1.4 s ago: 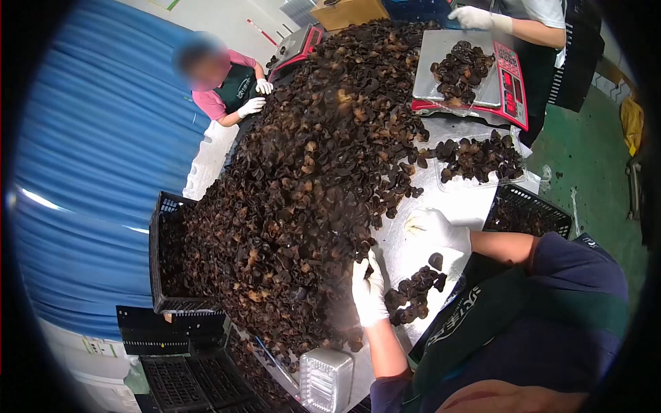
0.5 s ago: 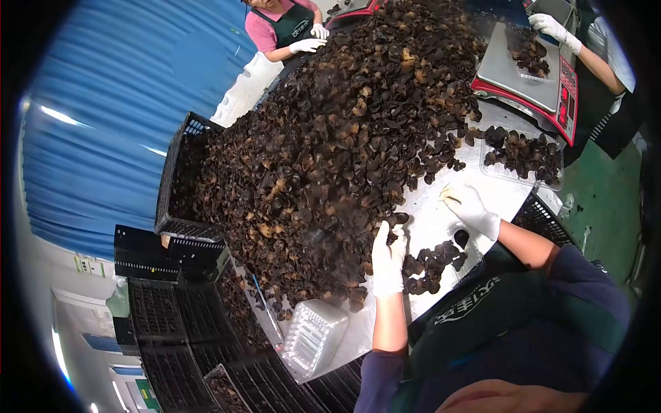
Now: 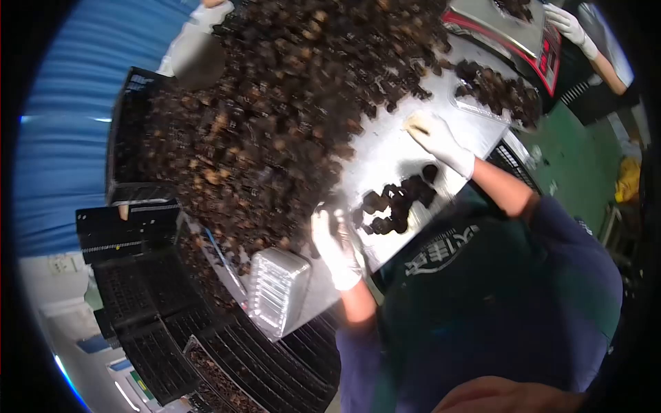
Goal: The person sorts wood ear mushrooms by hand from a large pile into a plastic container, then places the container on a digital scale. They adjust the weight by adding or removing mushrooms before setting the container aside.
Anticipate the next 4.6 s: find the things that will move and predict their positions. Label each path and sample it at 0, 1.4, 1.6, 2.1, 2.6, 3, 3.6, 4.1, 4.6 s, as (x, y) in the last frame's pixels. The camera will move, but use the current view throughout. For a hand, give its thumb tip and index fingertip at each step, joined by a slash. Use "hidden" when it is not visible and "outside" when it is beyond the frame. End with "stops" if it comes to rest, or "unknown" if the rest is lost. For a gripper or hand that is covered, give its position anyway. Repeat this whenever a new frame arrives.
left hand: (330, 214)/(325, 207) (344, 141)/(338, 135) (361, 155)/(354, 145) (366, 160)/(358, 151) (367, 160)/(358, 152) (366, 161)/(357, 153) (368, 162)/(359, 155) stops
right hand: (410, 132)/(407, 130) (387, 127)/(380, 118) (400, 132)/(395, 127) (402, 129)/(400, 122) (402, 128)/(400, 124) stops

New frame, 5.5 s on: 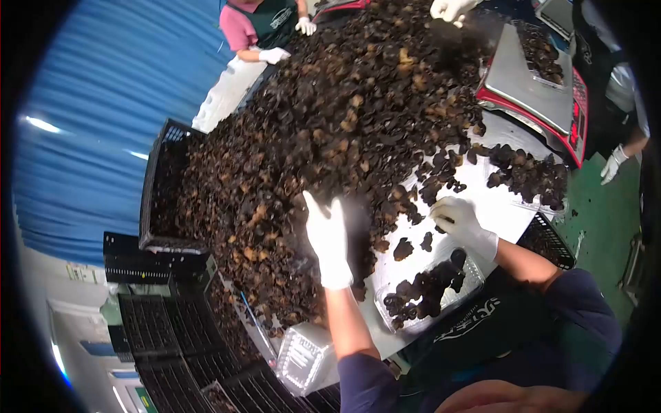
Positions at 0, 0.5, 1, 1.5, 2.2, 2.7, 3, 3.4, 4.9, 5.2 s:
left hand: (335, 203)/(304, 192) (412, 289)/(408, 294) outside outside/(385, 410) (350, 324)/(341, 314) (383, 318)/(376, 312) (391, 274)/(387, 264) (389, 253)/(378, 237) (424, 298)/(417, 288) (422, 281)/(416, 270)
right hand: (436, 219)/(435, 216) (436, 221)/(434, 217) (435, 223)/(434, 220) (439, 226)/(436, 224) (450, 237)/(444, 234) (437, 220)/(433, 219) (438, 220)/(433, 218) (445, 225)/(439, 219) (437, 216)/(432, 199) (439, 236)/(434, 229)

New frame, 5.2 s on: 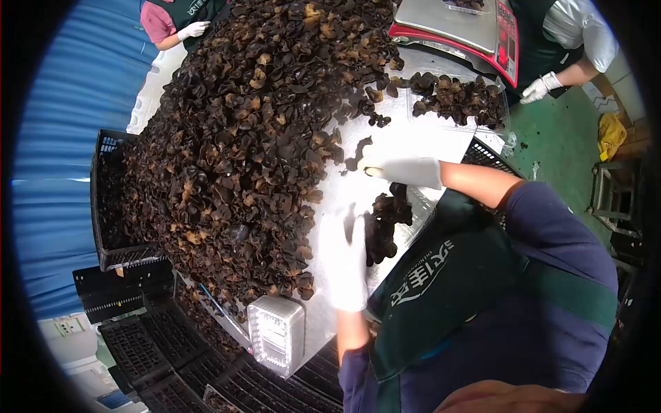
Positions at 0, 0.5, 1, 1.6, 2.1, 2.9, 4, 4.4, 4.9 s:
clear plastic container: (384, 224) (384, 224) (384, 224) (384, 224) (384, 224) (384, 224) (384, 220) (422, 91) (448, 19)
left hand: (360, 219)/(351, 209) (367, 142)/(358, 139) (405, 169)/(399, 162) (330, 204)/(321, 195) (370, 250)/(352, 228) (357, 179)/(354, 173) (351, 268)/(348, 264) (380, 144)/(377, 140) (408, 76)/(388, 57)
right hand: (370, 172)/(363, 166) (408, 153)/(401, 150) (408, 135)/(399, 124) (381, 115)/(376, 110) (409, 197)/(401, 189) (375, 144)/(375, 143) (433, 195)/(424, 175) (480, 75)/(470, 58) (497, 10)/(492, 0)

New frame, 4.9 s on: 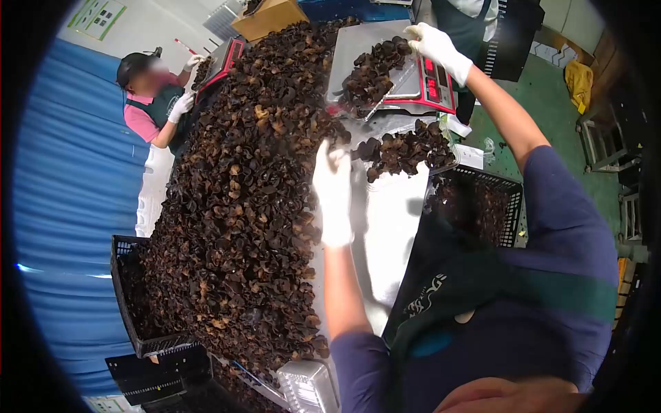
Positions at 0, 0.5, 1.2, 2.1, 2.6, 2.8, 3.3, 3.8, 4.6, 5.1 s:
clear plastic container: (308, 387) (310, 383) (326, 320) (375, 286) (368, 281) (377, 280) stops
left hand: (344, 159)/(325, 146) (318, 370)/(313, 367) (351, 330)/(351, 329) (310, 253)/(297, 241) (331, 306)/(316, 300) (344, 307)/(334, 299) (338, 308)/(334, 296) (326, 278)/(317, 275) (328, 266)/(325, 269) (326, 250)/(316, 251)
right hand: (410, 46)/(404, 37) (374, 267)/(373, 266) (366, 260)/(360, 258) (334, 255)/(319, 249) (287, 217)/(274, 198) (318, 244)/(303, 239) (333, 223)/(324, 219) (324, 229)/(315, 216) (337, 223)/(334, 218) (373, 281)/(364, 272)

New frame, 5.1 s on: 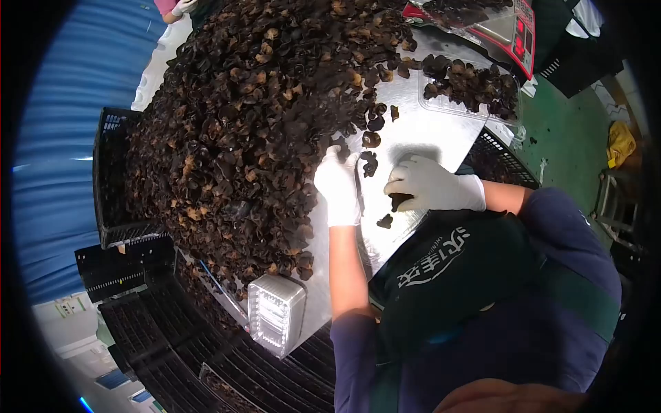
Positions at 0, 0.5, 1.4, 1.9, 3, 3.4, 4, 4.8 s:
round brown wood ear mushroom: (371, 139) (367, 140) (382, 183) (382, 183) (382, 183) (382, 183) hidden hidden
left hand: (350, 154)/(338, 151) (370, 208)/(370, 204) (360, 205)/(359, 199) (345, 157)/(346, 161) (382, 279)/(380, 278) (369, 274)/(366, 270) (374, 163)/(371, 150) (355, 216)/(357, 200)
right hand: (399, 207)/(390, 193) (368, 145)/(364, 136) (459, 177)/(450, 157) (373, 107)/(361, 98) (353, 124)/(348, 108) (412, 193)/(392, 178) (389, 118)/(383, 110) (384, 134)/(375, 115)

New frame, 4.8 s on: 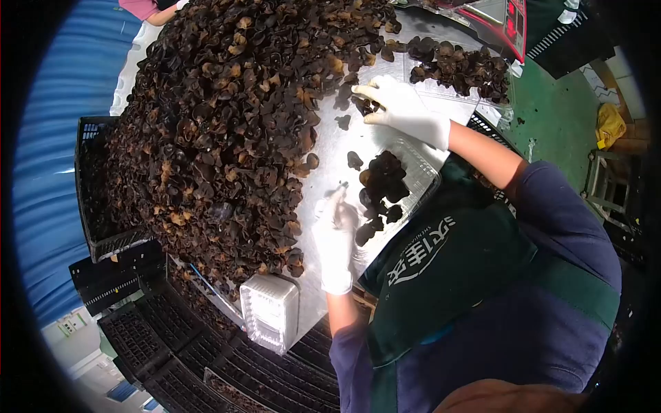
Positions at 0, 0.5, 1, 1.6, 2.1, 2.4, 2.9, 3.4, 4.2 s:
left hand: (343, 210)/(345, 194) (330, 176)/(330, 180) (314, 145)/(302, 137) (321, 213)/(319, 209) (317, 171)/(303, 159) (313, 157)/(309, 154) (332, 224)/(328, 215) (315, 131)/(314, 129) (348, 164)/(348, 159)
right hand: (370, 123)/(359, 103) (374, 201)/(371, 193) (356, 132)/(349, 125) (333, 62)/(329, 57) (368, 218)/(349, 206) (358, 152)/(354, 142) (354, 154)/(347, 154) (402, 184)/(384, 170) (386, 130)/(372, 125)

